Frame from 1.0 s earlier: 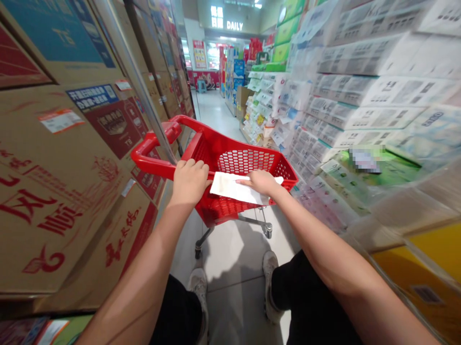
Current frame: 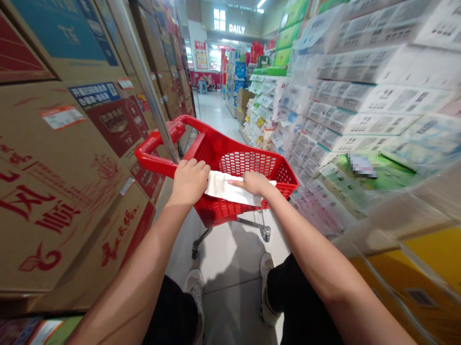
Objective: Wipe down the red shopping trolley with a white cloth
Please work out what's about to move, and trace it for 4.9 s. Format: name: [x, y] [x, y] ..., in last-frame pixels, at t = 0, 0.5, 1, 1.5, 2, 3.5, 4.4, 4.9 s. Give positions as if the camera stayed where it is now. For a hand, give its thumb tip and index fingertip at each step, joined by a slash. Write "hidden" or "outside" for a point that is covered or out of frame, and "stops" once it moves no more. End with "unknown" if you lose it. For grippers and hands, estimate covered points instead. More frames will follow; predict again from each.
white cloth: [230, 188] [240, 187] [237, 187] [237, 186] [252, 190] [230, 185] [223, 184] [258, 181]
right hand: [228, 183]/[244, 186] [243, 183]/[258, 187] [241, 181]/[255, 184] [239, 181]/[251, 183] [249, 183]/[263, 186] [225, 176]/[236, 177] [218, 172]/[227, 178] [266, 169]/[270, 179]

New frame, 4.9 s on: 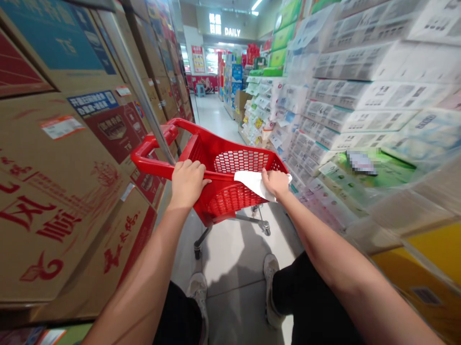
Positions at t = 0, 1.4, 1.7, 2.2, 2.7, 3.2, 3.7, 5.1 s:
white cloth: [257, 183] [222, 184] [260, 183] [222, 185] [265, 184] [221, 187] [269, 184] [225, 187]
right hand: [264, 170]/[269, 180] [224, 169]/[230, 177] [265, 171]/[270, 178] [223, 167]/[228, 176] [270, 173]/[274, 180] [219, 170]/[225, 179] [274, 175]/[278, 182] [227, 177]/[233, 180]

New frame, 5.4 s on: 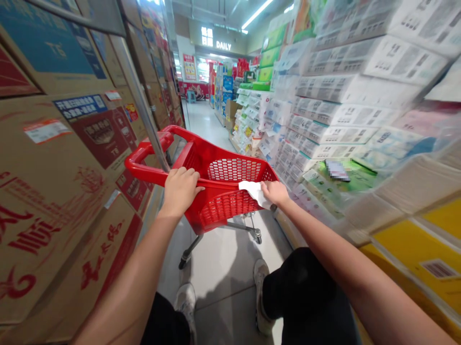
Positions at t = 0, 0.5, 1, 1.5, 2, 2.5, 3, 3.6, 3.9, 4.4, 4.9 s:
white cloth: [256, 193] [218, 194] [260, 195] [224, 194] [260, 194] [218, 193] [257, 195] [217, 191] [254, 196] [220, 190] [260, 197]
right hand: [260, 184]/[265, 190] [221, 177]/[227, 187] [263, 184]/[268, 192] [219, 177]/[225, 186] [262, 184]/[267, 192] [216, 176]/[221, 187] [262, 186]/[265, 193] [220, 178]/[225, 187] [258, 185]/[263, 193] [220, 176]/[226, 185] [264, 186]/[269, 195]

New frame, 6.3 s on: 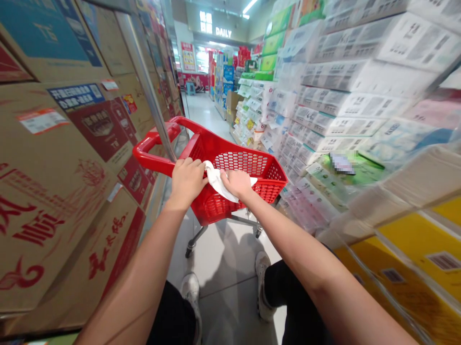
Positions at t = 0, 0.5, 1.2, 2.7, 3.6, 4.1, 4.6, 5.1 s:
white cloth: [220, 184] [264, 185] [233, 186] [235, 190] [220, 193] [227, 193] [225, 194] [211, 192]
red shopping trolley: [215, 171] [215, 172] [210, 174] [207, 179] [210, 179] [213, 179] [215, 176] [217, 176]
left hand: [211, 175]/[206, 173] [216, 178]/[207, 174] [207, 179]/[203, 172] [159, 159]/[149, 150] [161, 159]/[149, 149] [166, 158]/[155, 147] [170, 157]/[159, 147] [169, 157]/[159, 146]
right hand: [220, 171]/[227, 180] [266, 174]/[270, 183] [235, 174]/[242, 182] [238, 180]/[246, 188] [225, 194]/[232, 185] [208, 186]/[216, 184] [210, 183]/[220, 179] [193, 183]/[203, 183]

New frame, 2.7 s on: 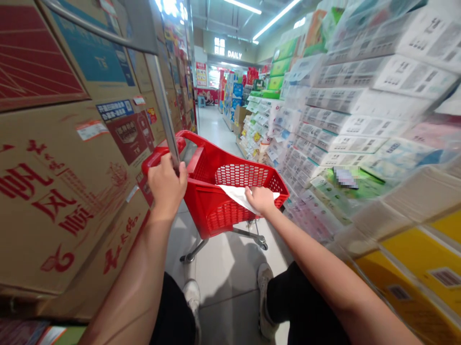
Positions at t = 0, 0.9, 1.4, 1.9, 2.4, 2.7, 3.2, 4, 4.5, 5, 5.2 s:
white cloth: [243, 197] [229, 199] [235, 199] [234, 200] [222, 197] [256, 206] [231, 200] [273, 208] [226, 198] [266, 204] [265, 204]
left hand: [182, 165]/[174, 157] [183, 166]/[173, 157] [187, 165]/[178, 156] [190, 165]/[181, 155] [189, 164]/[181, 154] [185, 165]/[177, 155] [191, 166]/[183, 156] stops
right hand: [246, 187]/[252, 196] [234, 200]/[240, 192] [219, 192]/[226, 190] [222, 189]/[230, 186] [208, 188]/[215, 188] [244, 197]/[256, 201] [222, 191]/[230, 192] [269, 201]/[273, 200] [218, 188]/[225, 191] [261, 197]/[268, 198] [257, 197]/[266, 199]

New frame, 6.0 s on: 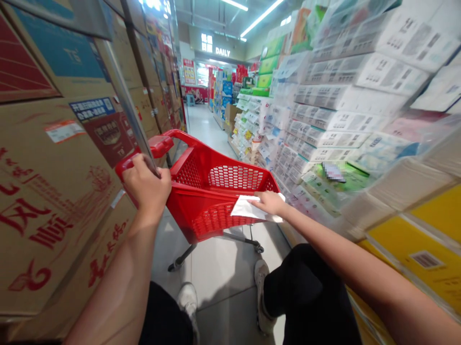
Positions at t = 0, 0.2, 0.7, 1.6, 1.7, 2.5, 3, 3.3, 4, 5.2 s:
white cloth: [253, 208] [259, 206] [212, 202] [248, 204] [234, 200] [261, 203] [246, 202] [208, 198] [259, 203] [242, 199]
left hand: [160, 171]/[150, 158] [161, 171]/[153, 160] [168, 172]/[158, 159] [171, 169]/[162, 158] [173, 169]/[163, 158] [169, 167]/[160, 155] [171, 168]/[163, 158] [164, 169]/[155, 158] [168, 168]/[159, 157] [169, 166]/[160, 154]
right hand: [248, 201]/[254, 200] [257, 201]/[260, 199] [205, 193]/[214, 194] [240, 196]/[249, 198] [221, 193]/[230, 195] [260, 197]/[264, 197] [232, 197]/[245, 199] [193, 195]/[207, 197] [251, 198]/[259, 201] [231, 193]/[243, 196]

